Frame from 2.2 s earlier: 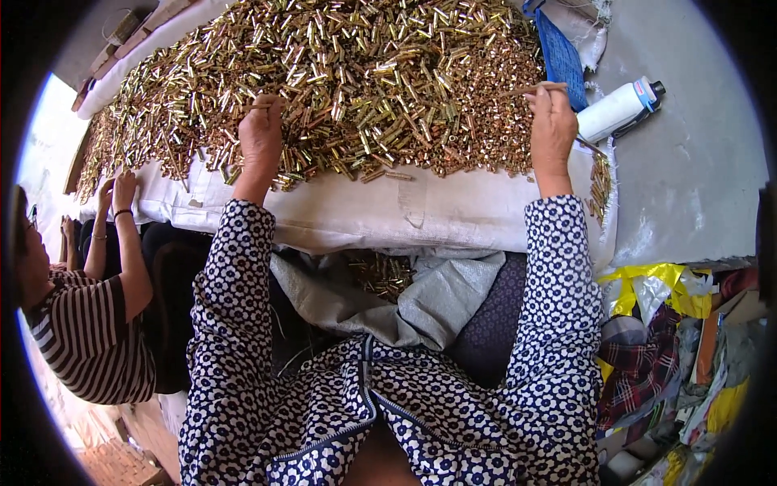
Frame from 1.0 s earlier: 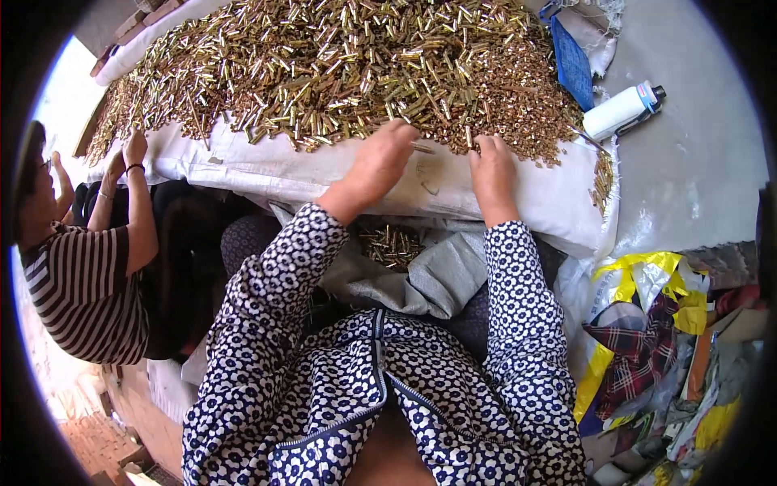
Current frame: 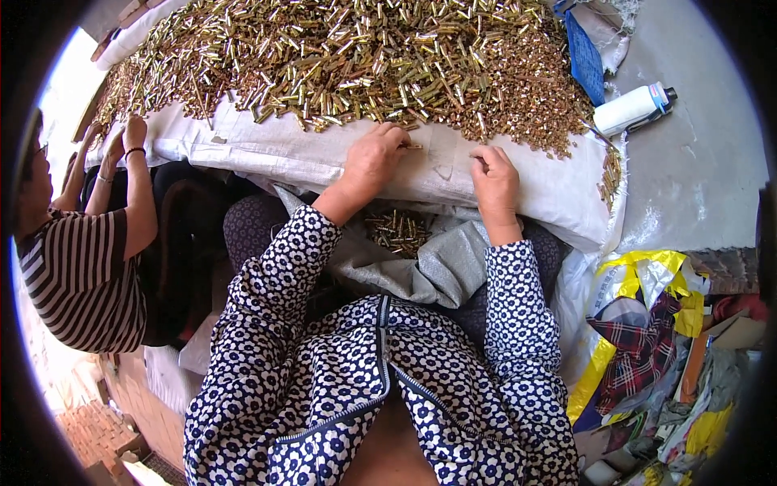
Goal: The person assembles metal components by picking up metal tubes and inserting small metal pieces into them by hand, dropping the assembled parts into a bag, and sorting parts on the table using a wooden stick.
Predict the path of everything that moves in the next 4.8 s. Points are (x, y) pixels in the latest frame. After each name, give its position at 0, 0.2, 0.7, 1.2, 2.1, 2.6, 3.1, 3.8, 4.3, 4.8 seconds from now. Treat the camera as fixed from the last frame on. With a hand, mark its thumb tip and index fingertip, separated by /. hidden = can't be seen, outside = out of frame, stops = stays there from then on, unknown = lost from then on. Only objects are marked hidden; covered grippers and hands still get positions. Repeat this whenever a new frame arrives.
brass metal tube: (413, 147) (411, 150) (420, 162) hidden hidden hidden hidden hidden hidden hidden
brass metal tube: hidden hidden hidden hidden hidden (404, 149) (415, 161) hidden hidden hidden
left hand: (402, 149)/(405, 140) (404, 156)/(405, 149) (411, 163)/(412, 159) (424, 171)/(430, 162) (407, 126)/(408, 123) (401, 143)/(406, 137) (405, 150)/(410, 149) (430, 169)/(432, 162) (402, 136)/(402, 132) (407, 120)/(411, 115)
right hand: (476, 162)/(474, 155) (453, 162)/(451, 154) (437, 167)/(434, 161) (441, 176)/(440, 165) (481, 157)/(479, 151) (430, 170)/(429, 162) (428, 171)/(428, 163) (462, 164)/(461, 154) (478, 151)/(478, 141) (475, 155)/(473, 147)

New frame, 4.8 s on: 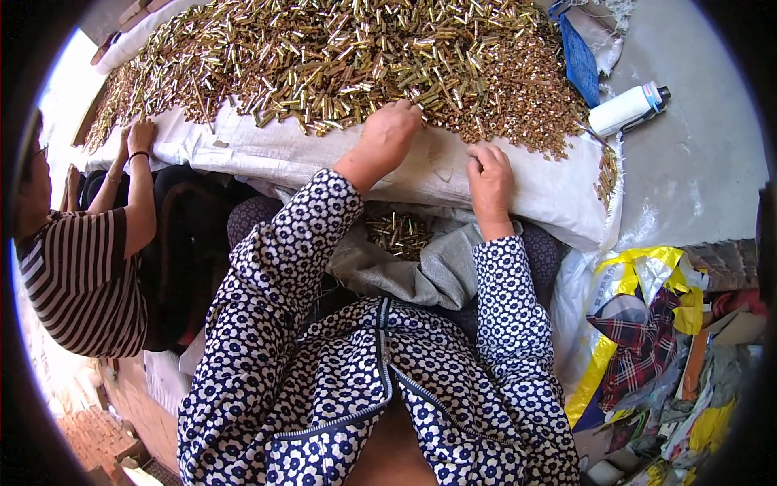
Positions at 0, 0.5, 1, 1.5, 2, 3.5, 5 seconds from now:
brass metal tube: hidden hidden (372, 135) (372, 135) hidden (412, 160) hidden
left hand: (406, 126)/(409, 121) (396, 148)/(400, 144) (401, 153)/(405, 152) (425, 175)/(429, 168) (376, 132)/(379, 130) (399, 152)/(402, 151) (403, 120)/(403, 116)
right hand: (474, 159)/(471, 150) (421, 172)/(421, 166) (426, 173)/(425, 166) (460, 166)/(459, 157) (476, 153)/(474, 146) (430, 168)/(432, 161) (473, 143)/(474, 138)

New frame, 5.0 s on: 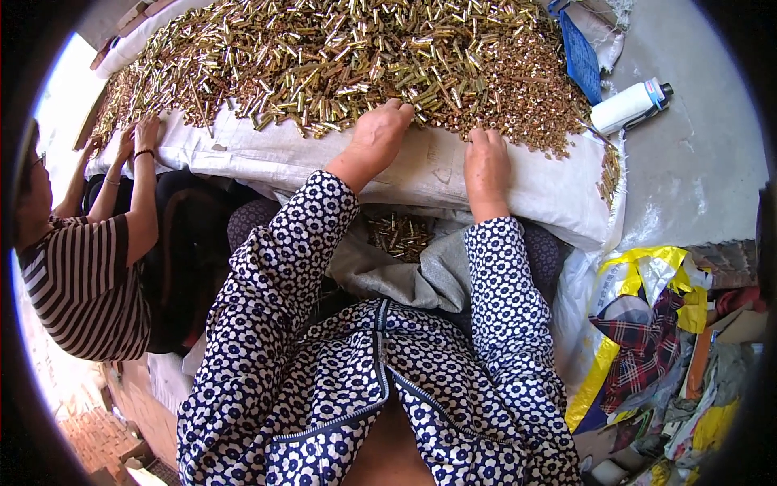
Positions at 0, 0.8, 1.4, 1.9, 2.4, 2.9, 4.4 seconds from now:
brass metal tube: hidden (399, 146) (405, 161) (408, 163) (420, 160) (420, 163) hidden
left hand: (401, 121)/(402, 117) (404, 153)/(405, 143) (396, 155)/(400, 150) (398, 153)/(401, 152) (409, 152)/(412, 153) (413, 156)/(415, 155) (390, 131)/(388, 130)
right hand: (473, 143)/(474, 138) (450, 162)/(451, 154) (419, 172)/(419, 161) (421, 170)/(421, 163) (431, 169)/(431, 164) (431, 172)/(432, 167) (458, 151)/(460, 149)

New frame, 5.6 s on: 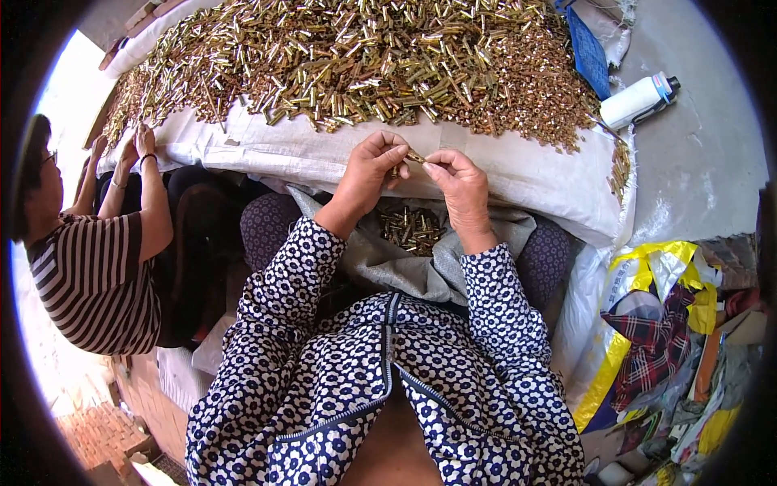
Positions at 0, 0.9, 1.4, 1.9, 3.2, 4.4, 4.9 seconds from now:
left hand: (404, 147)/(405, 147) (429, 184)/(426, 177) (404, 116)/(406, 110) (401, 152)/(401, 147) (438, 161)/(440, 154) (408, 145)/(406, 153) (398, 151)/(395, 152)
right hand: (426, 168)/(427, 159) (475, 135)/(475, 125) (475, 136)/(472, 131) (470, 149)/(469, 145) (467, 158)/(466, 154) (462, 152)/(462, 150) (459, 153)/(460, 151)

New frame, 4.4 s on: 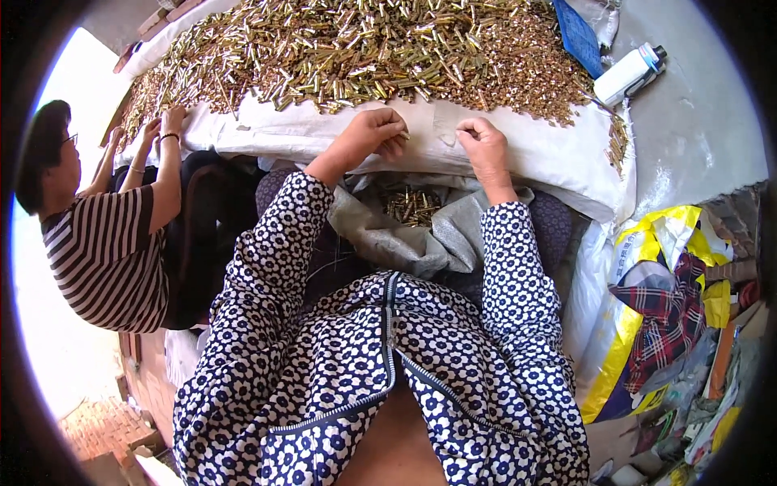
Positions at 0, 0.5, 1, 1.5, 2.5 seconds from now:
left hand: (403, 125)/(403, 134) (394, 131)/(392, 133) (372, 105)/(368, 105) (371, 104)/(367, 106) (380, 105)/(376, 110)
right hand: (457, 132)/(457, 130) (454, 133)/(455, 131) (441, 133)/(444, 132) stops

